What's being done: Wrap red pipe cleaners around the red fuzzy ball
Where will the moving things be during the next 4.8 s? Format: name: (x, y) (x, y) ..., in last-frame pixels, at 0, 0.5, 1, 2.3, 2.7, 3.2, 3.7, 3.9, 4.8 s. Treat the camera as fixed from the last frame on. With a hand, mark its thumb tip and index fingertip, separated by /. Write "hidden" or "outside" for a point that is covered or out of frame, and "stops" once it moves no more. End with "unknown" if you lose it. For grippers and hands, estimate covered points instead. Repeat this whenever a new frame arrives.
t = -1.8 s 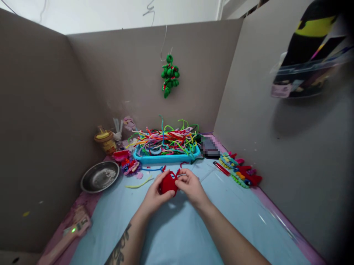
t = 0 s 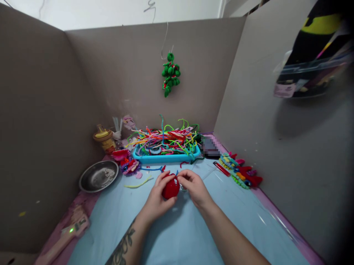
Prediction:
red fuzzy ball: (171, 187) (171, 187) (173, 187) (168, 184) (168, 184) (168, 184) (167, 183) (167, 182) (166, 179)
left hand: (173, 198)/(175, 177) (170, 196)/(176, 178) (172, 197)/(177, 179) (172, 191)/(169, 173) (174, 194)/(170, 171) (168, 184)/(168, 172) (173, 189)/(168, 172) (173, 189)/(167, 171) (168, 183)/(163, 167)
right hand: (178, 177)/(179, 178) (177, 182)/(181, 182) (177, 184)/(180, 177) (174, 183)/(174, 183) (174, 181)/(176, 183) (173, 181)/(171, 184) (174, 178)/(176, 187) (174, 178)/(175, 187) (173, 180)/(171, 184)

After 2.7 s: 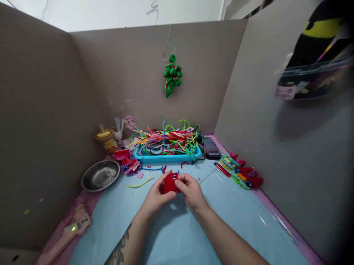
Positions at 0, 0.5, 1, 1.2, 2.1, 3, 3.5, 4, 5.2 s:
left hand: (176, 194)/(171, 171) (170, 184)/(169, 172) (175, 189)/(170, 172) (174, 189)/(169, 171) (170, 183)/(164, 168) (162, 179)/(164, 169) (164, 180)/(161, 170) (159, 176)/(161, 170) (161, 176)/(156, 171)
right hand: (176, 181)/(178, 184) (174, 181)/(173, 184) (176, 178)/(177, 187) (175, 178)/(177, 187) (174, 180)/(172, 184) (176, 181)/(175, 176) stops

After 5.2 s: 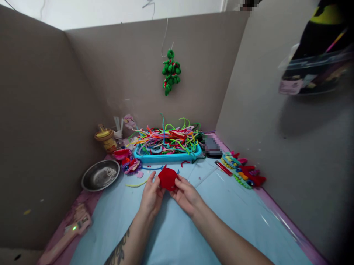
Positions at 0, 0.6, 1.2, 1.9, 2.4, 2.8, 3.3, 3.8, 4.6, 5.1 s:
red fuzzy ball: (168, 180) (168, 176) (173, 181) (176, 187) (173, 188) (176, 185) (180, 182) (173, 181) (172, 185) (174, 185)
left hand: (161, 176)/(156, 171) (170, 184)/(152, 166) (169, 184)/(157, 167) (175, 189)/(166, 169) (172, 186)/(164, 168) (174, 188)/(166, 169) (178, 191)/(174, 175) (168, 181)/(172, 181) (168, 183)/(169, 190) (168, 184)/(169, 192)
right hand: (174, 180)/(175, 175) (178, 175)/(176, 170) (175, 180)/(174, 172) (179, 175)/(174, 177) (180, 182)/(171, 177) (181, 178)/(174, 175) (187, 170)/(179, 173) (170, 192)/(173, 167) (169, 197)/(166, 174) (170, 197)/(169, 170)

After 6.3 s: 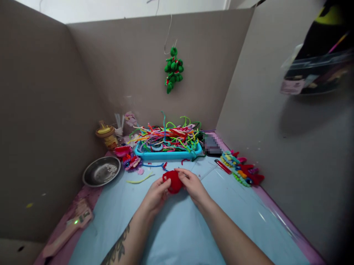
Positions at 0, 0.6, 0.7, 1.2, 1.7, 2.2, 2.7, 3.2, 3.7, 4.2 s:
red fuzzy ball: (173, 182) (172, 182) (172, 182) (165, 175) (167, 179) (167, 177) (169, 180) (159, 173) (156, 173) (156, 172)
left hand: (172, 180)/(176, 176) (164, 176)/(169, 172) (166, 177)/(170, 173) (157, 175)/(160, 166) (158, 173)/(165, 169) (159, 175)/(163, 166) (161, 175)/(165, 169) (155, 173)/(155, 167) (152, 172)/(152, 166) (152, 172)/(152, 166)
right hand: (179, 172)/(175, 170) (176, 177)/(171, 170) (178, 174)/(173, 168) (176, 183)/(174, 167) (174, 181)/(175, 167) (174, 181)/(176, 168) (178, 179)/(179, 166) (196, 144)/(197, 142) (168, 136)/(167, 132) (176, 109)/(177, 107)

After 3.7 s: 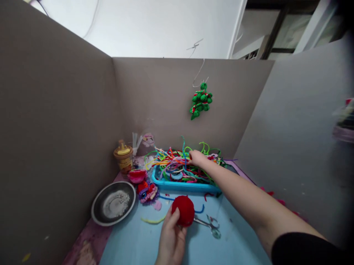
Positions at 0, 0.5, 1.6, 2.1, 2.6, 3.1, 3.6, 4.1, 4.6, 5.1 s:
red fuzzy ball: (183, 211) (183, 210) (183, 210) (181, 211) (183, 212) (184, 214) (180, 212) (177, 207) stops
long red pipe cleaner: hidden hidden hidden hidden hidden hidden (179, 125) (214, 137) (214, 131) (213, 135)
bent dark green pipe cleaner: hidden hidden hidden hidden hidden hidden (173, 127) (197, 142) (207, 142) (185, 136)
left hand: (180, 209)/(176, 200) (179, 209)/(176, 200) (179, 209)/(175, 200) (178, 208)/(175, 200) (179, 210)/(176, 202) (177, 208)/(176, 202) (176, 207)/(174, 201) (173, 205)/(165, 194) (170, 205)/(164, 194) (170, 205)/(164, 194)
right hand: (189, 161)/(188, 157) (202, 135)/(202, 133) (195, 164)/(193, 159) (195, 168)/(193, 162) (187, 148)/(183, 148) (169, 151)/(169, 148) (179, 124)/(175, 123) (211, 137)/(209, 139) (209, 128)/(208, 131) (212, 136)/(210, 138)

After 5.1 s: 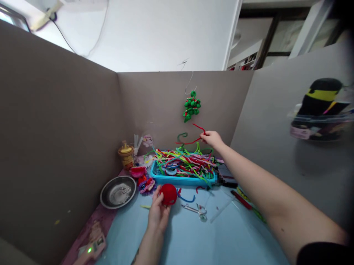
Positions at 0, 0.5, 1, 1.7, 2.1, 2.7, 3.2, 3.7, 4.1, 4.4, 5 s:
red fuzzy ball: (168, 195) (166, 193) (175, 196) (182, 197) (186, 199) (192, 195) (186, 197) (190, 199) (191, 200) stops
long red pipe cleaner: (203, 135) (210, 133) (226, 231) (205, 235) (204, 238) (203, 236) (202, 229) (202, 229) (201, 229) (203, 233) (203, 235)
bent dark green pipe cleaner: (180, 137) (165, 177) stops
left hand: (164, 193)/(160, 186) (163, 192)/(158, 184) (173, 196)/(166, 186) (187, 202)/(182, 194) (189, 205)/(186, 197) (177, 195)/(185, 189) (182, 199)/(179, 190) (188, 202)/(183, 192) (190, 204)/(184, 192) stops
right hand: (201, 136)/(200, 138) (209, 130)/(206, 133) (205, 196)/(198, 192) (197, 205)/(194, 205) (195, 210)/(191, 210) (198, 209)/(192, 208) (201, 207)/(195, 205) (200, 209)/(196, 209) (200, 209)/(196, 211) stops

